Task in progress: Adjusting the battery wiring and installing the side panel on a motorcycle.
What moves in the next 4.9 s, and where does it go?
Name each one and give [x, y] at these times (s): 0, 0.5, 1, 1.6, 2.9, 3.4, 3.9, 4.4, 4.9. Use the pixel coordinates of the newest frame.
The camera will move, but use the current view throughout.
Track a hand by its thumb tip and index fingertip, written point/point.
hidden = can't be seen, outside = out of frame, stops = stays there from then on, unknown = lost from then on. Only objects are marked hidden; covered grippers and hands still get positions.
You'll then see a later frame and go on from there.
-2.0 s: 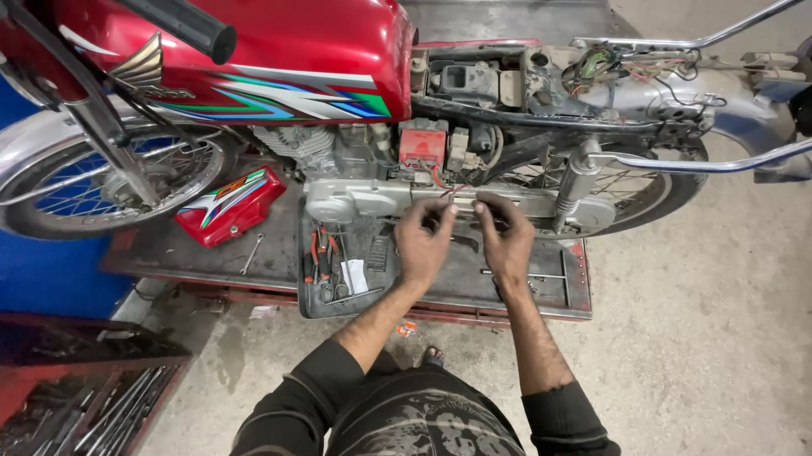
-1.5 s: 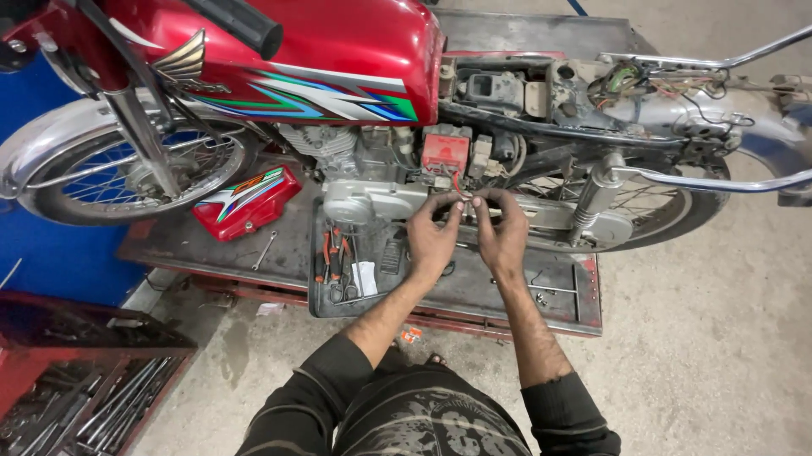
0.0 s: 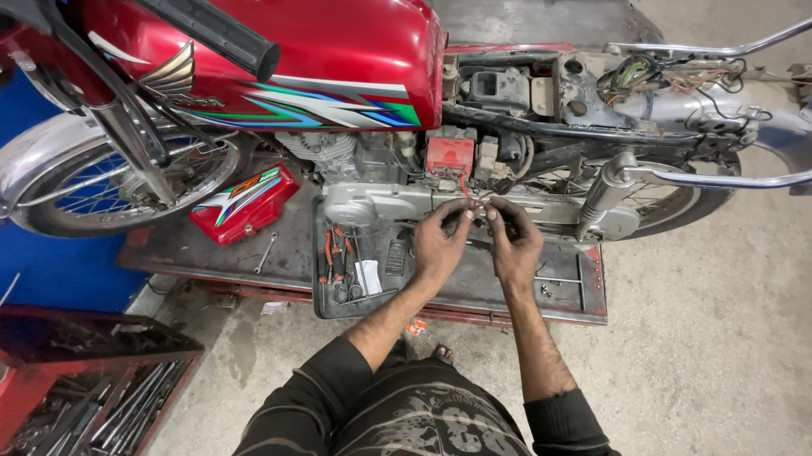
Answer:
red battery wire: [468, 194] [467, 198] [463, 200] [459, 200] [453, 201] [456, 198] [450, 195] hidden hidden
left hand: [473, 215]/[473, 204] [472, 212]/[477, 206] [483, 211]/[477, 208] [470, 211]/[466, 212] [452, 215]/[464, 223] [470, 222]/[459, 215] [512, 341]/[511, 339] outside outside
right hand: [489, 209]/[492, 199] [481, 222]/[486, 216] [482, 228]/[480, 223] [470, 237]/[471, 231] [472, 294]/[475, 290] [487, 323]/[489, 314] [605, 425]/[600, 414] outside outside

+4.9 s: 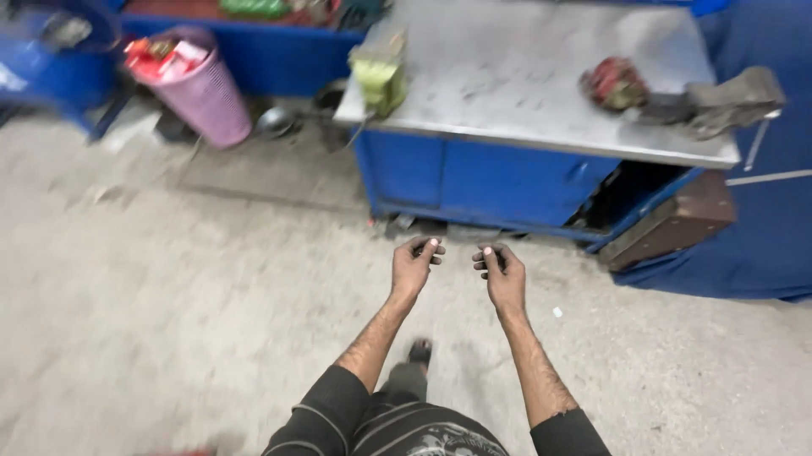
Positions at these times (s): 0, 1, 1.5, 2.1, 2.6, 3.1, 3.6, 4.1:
roll of black electrical tape: hidden outside outside outside outside outside [327, 91] [177, 342]
left hand: [435, 242]/[439, 239] outside outside outside outside outside [339, 100]/[328, 100] [196, 336]/[183, 343]
right hand: [487, 251]/[480, 247] outside outside outside outside outside [332, 92]/[322, 83] [172, 330]/[163, 335]

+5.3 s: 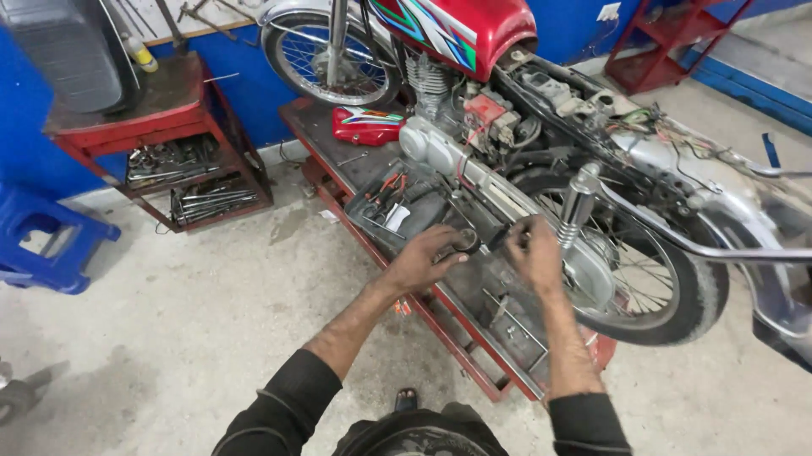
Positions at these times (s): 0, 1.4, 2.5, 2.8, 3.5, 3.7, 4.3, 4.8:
roll of black electrical tape: [464, 239] [401, 97] [344, 150] [331, 164] [306, 160] [303, 148] [330, 142] [355, 147]
left hand: [469, 257]/[467, 244] [413, 117]/[409, 120] [356, 176]/[367, 161] [338, 193]/[358, 180] [314, 179]/[343, 162] [311, 169]/[339, 154] [340, 164]/[355, 145] [362, 168]/[375, 152]
right hand: [512, 233]/[517, 228] [434, 101]/[435, 105] [389, 159]/[394, 163] [373, 176]/[377, 179] [356, 171]/[361, 174] [351, 158]/[352, 161] [363, 185]/[372, 192] [382, 216]/[387, 218]

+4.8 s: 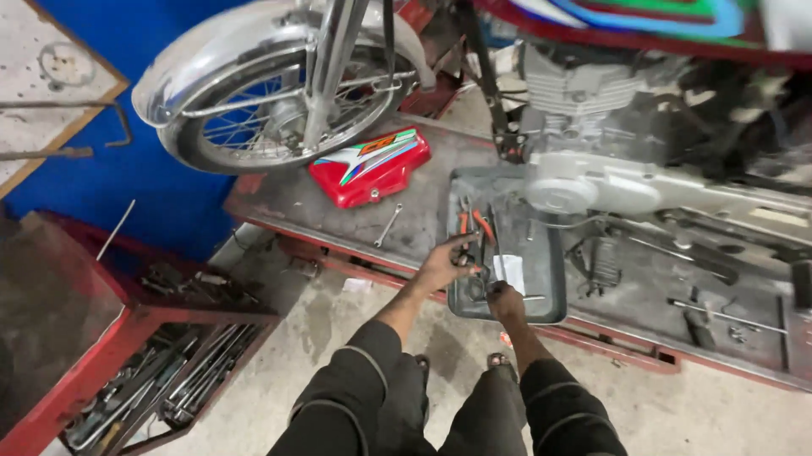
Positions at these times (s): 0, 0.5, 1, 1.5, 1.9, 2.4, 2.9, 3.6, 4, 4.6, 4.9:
roll of black electrical tape: [466, 256] [455, 251] [452, 234] [482, 218] [500, 224] [478, 207] [463, 192] [459, 224] [452, 276] [459, 249] [464, 242]
metal scissors: [486, 269] [492, 260] [478, 261] [495, 247] [504, 238] [511, 263] [519, 266] [517, 295] [503, 309] [496, 264] [500, 266]
left hand: [475, 270]/[478, 235] [472, 262]/[467, 227] [472, 245]/[468, 212] [508, 235]/[506, 198] [527, 241]/[522, 199] [493, 242]/[504, 180] [470, 232]/[520, 175] [470, 269]/[499, 203] [470, 298]/[459, 260] [480, 257]/[463, 244] [485, 255]/[468, 234]
right hand: [491, 291]/[494, 287] [494, 280]/[499, 286] [480, 273]/[473, 279] [550, 269]/[539, 269] [494, 289]/[527, 280] [500, 304]/[522, 314] [517, 319]/[552, 318] [506, 342]/[524, 351] [502, 342]/[504, 361] [496, 287]/[500, 294] [499, 285]/[504, 289]

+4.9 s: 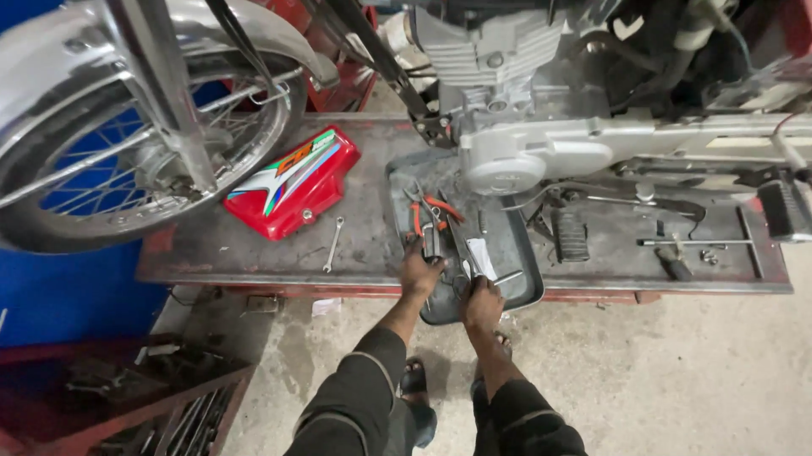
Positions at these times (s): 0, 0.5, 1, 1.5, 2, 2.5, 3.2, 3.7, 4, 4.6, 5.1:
short strip of black tape: hidden [464, 260] [560, 270] [794, 230] outside outside outside outside outside outside outside
left hand: [443, 259]/[420, 239] [454, 255]/[458, 247] [549, 267]/[566, 256] [795, 208]/outside outside outside outside outside outside outside outside
right hand: [469, 284]/[475, 285] [474, 272]/[471, 267] [566, 279]/[577, 265] [790, 236]/[791, 233] outside outside outside outside outside outside outside

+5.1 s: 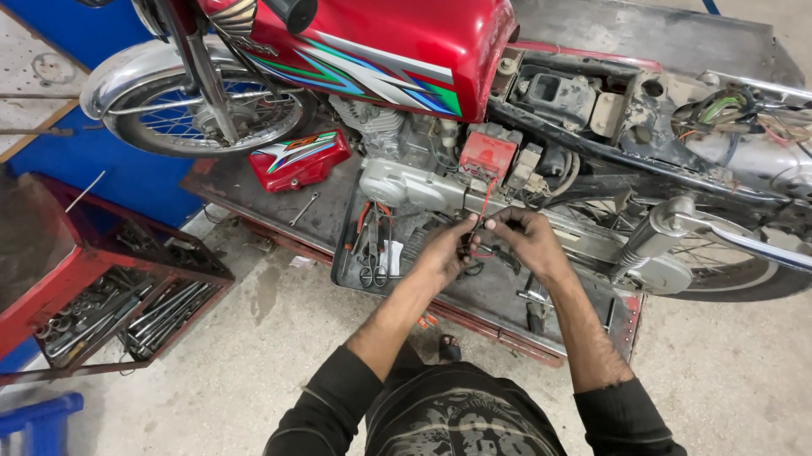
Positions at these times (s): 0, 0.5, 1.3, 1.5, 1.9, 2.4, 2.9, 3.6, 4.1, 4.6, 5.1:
red battery wire: [482, 213] [487, 212] [487, 213] [490, 213] [488, 209] [486, 205] [489, 204] [491, 203] [491, 209] [493, 212] [499, 213]
short strip of black tape: [478, 228] [487, 227] [485, 228] [488, 228] [484, 225] [483, 220] [484, 220] [487, 222] [491, 227] [494, 230] [499, 232]
left hand: [477, 217]/[478, 229] [484, 225]/[483, 224] [482, 236]/[481, 222] [483, 235]/[484, 224] [491, 238]/[485, 229] [476, 221]/[473, 223] [478, 214]/[475, 221] [484, 215]/[483, 226] [489, 223]/[487, 225] stops
right hand: [489, 222]/[488, 225] [495, 231]/[498, 239] [495, 230]/[494, 238] [495, 230]/[495, 239] [477, 218]/[483, 228] [500, 206]/[490, 213] [483, 210]/[482, 211] [488, 211]/[489, 209] [497, 216]/[491, 221] [494, 220]/[494, 217] [505, 222]/[504, 223]

